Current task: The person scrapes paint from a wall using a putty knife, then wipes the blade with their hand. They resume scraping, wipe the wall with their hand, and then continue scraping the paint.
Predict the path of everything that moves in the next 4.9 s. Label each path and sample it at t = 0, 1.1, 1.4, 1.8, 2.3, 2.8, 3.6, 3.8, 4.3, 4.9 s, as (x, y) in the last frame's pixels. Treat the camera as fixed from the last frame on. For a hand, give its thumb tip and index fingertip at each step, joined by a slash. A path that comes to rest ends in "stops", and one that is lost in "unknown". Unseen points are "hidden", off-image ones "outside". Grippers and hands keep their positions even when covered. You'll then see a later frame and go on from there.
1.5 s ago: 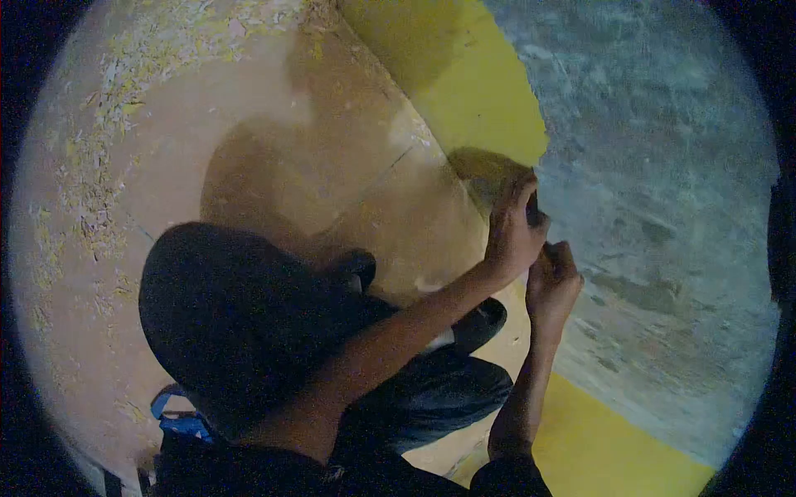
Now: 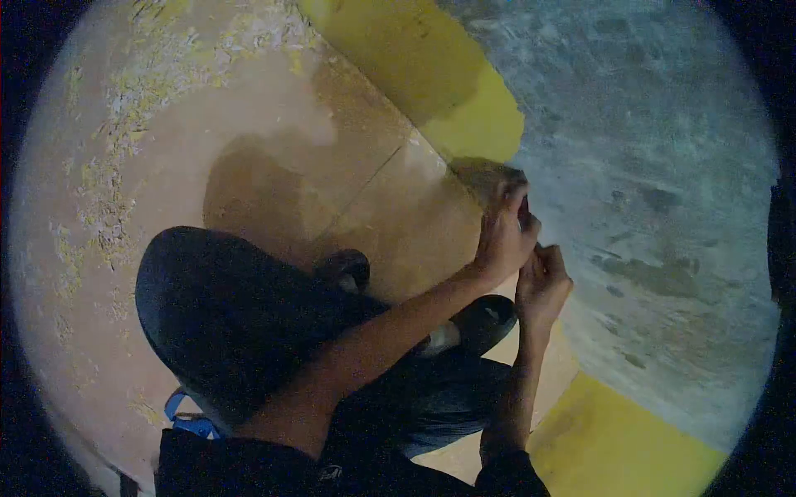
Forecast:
putty knife with yellow handle: (526, 216) (532, 209) (531, 208) (514, 189) (520, 207) (517, 209) (515, 208) (518, 207) (525, 194) (523, 186)
left hand: (529, 216)/(527, 182) (532, 202)/(528, 171) (525, 198)/(525, 168) (524, 195)/(517, 167) (523, 205)/(516, 170) (523, 210)/(523, 180) (520, 209)/(516, 178) (522, 215)/(515, 180) (534, 199)/(525, 166) (537, 180)/(526, 156)
right hand: (529, 250)/(535, 257) (533, 246)/(539, 251) (529, 238)/(537, 245) (528, 235)/(536, 237) (527, 246)/(532, 251) (518, 244)/(526, 253) (524, 248)/(529, 254) (524, 254)/(531, 260) (535, 241)/(543, 248) (534, 230)/(542, 241)

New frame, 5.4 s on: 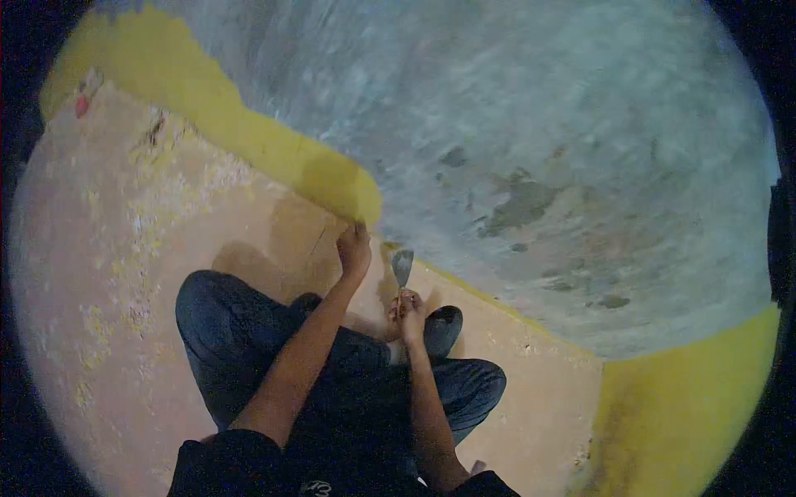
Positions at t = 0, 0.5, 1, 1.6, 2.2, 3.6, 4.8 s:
putty knife with yellow handle: (402, 278) (384, 271) (392, 265) (384, 249) (382, 241) (397, 235) (399, 230)
left hand: (365, 222)/(365, 233) (380, 257)/(382, 260) (385, 247)/(390, 250) (396, 245)/(396, 237) (386, 243)/(362, 226) (397, 226)/(392, 218) (392, 229)/(392, 220)
right hand: (406, 293)/(401, 294) (383, 286)/(381, 281) (389, 297)/(398, 296) (395, 267)/(391, 280) (386, 272)/(387, 283) (403, 246)/(404, 236) (401, 239)/(408, 231)

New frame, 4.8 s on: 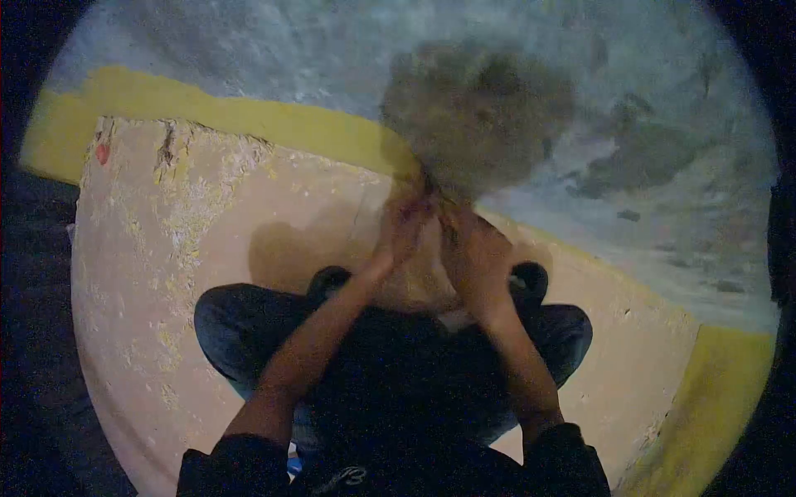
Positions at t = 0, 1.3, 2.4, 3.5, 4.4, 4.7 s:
left hand: (430, 201)/(431, 183) (438, 204)/(439, 195) (441, 212)/(442, 208) (431, 208)/(428, 205) (444, 213)/(437, 204) (444, 215)/(443, 198)
right hand: (440, 220)/(451, 205) (446, 224)/(455, 205) (449, 240)/(455, 230) (430, 237)/(434, 224) (456, 234)/(453, 231) (460, 230)/(459, 218)

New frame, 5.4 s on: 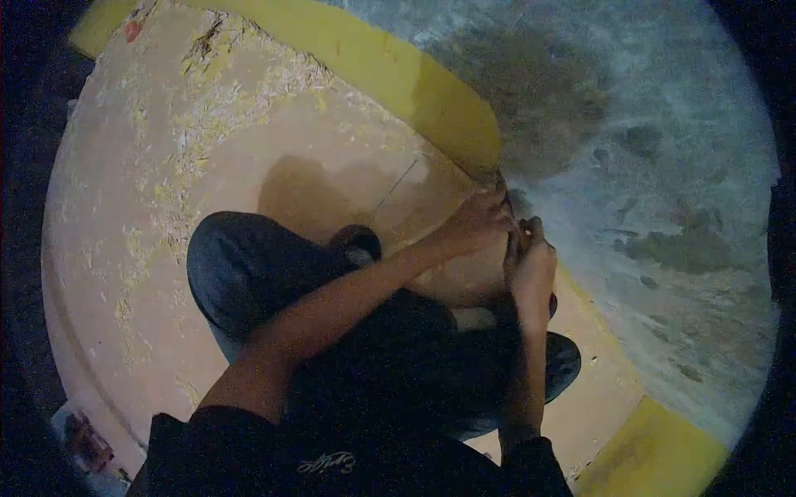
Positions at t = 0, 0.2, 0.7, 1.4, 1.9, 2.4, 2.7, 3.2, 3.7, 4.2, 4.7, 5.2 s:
left hand: (510, 222)/(515, 203) (514, 223)/(523, 201) (492, 203)/(495, 191) (504, 205)/(508, 185) (510, 214)/(517, 203) (514, 215)/(525, 211) (512, 216)/(523, 207) (498, 221)/(513, 214) (494, 223)/(509, 210) (502, 224)/(514, 208) stops

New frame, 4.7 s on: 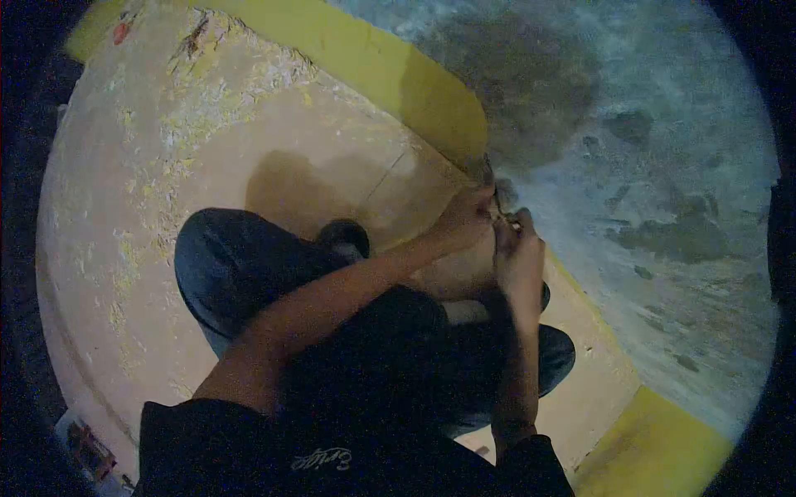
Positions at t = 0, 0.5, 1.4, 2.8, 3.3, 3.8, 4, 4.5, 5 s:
putty knife with yellow handle: (499, 205) (501, 205) (487, 190) (493, 189) (492, 189) (498, 187) (499, 188) (491, 173) (492, 173)
left hand: (488, 215)/(506, 197) (489, 212)/(508, 198) (488, 196)/(502, 187) (483, 192)/(495, 169) (490, 196)/(501, 172) (493, 188)/(496, 161) (493, 197)/(500, 160) (497, 193)/(505, 169) (493, 185)/(511, 160)
right hand: (508, 223)/(515, 229) (508, 221)/(515, 223) (497, 207)/(502, 208) (497, 206)/(502, 207) (494, 207)/(497, 208) (500, 204)/(505, 207) (501, 204)/(506, 205) (496, 195)/(501, 194) (489, 192)/(494, 189)

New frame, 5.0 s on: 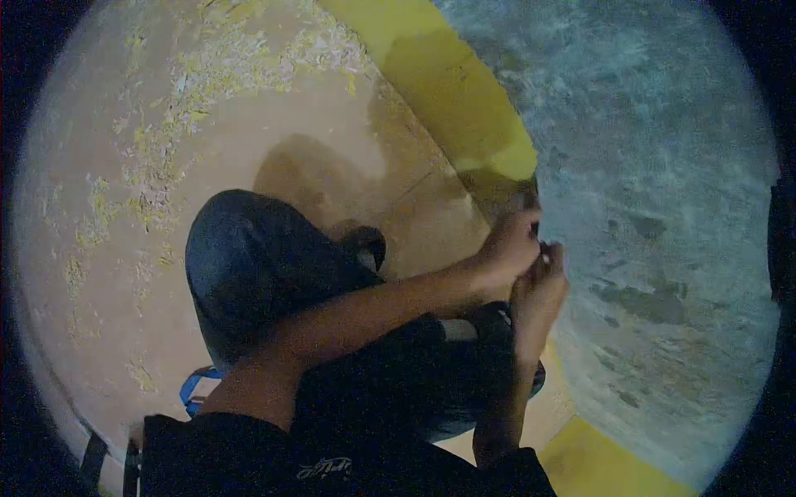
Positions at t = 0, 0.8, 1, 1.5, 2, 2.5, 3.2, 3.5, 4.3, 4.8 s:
putty knife with yellow handle: (536, 230) (547, 225) (553, 225) (546, 200) (550, 190) (548, 189) (550, 224) (543, 217) (523, 236) (507, 246)
left hand: (532, 239)/(550, 221) (546, 228)/(560, 211) (553, 225)/(567, 209) (545, 197)/(552, 186) (558, 179)/(550, 197) (555, 168)/(552, 180) (552, 220)/(552, 205) (552, 220)/(551, 202) (522, 246)/(522, 231) (505, 263)/(504, 242)
right hand: (536, 248)/(537, 245) (546, 249)/(550, 249) (556, 257)/(557, 255) (541, 224)/(547, 225) (555, 223)/(562, 226) (559, 209)/(572, 216) (552, 252)/(555, 250) (550, 247)/(556, 242) (514, 264)/(519, 254) (491, 271)/(497, 260)

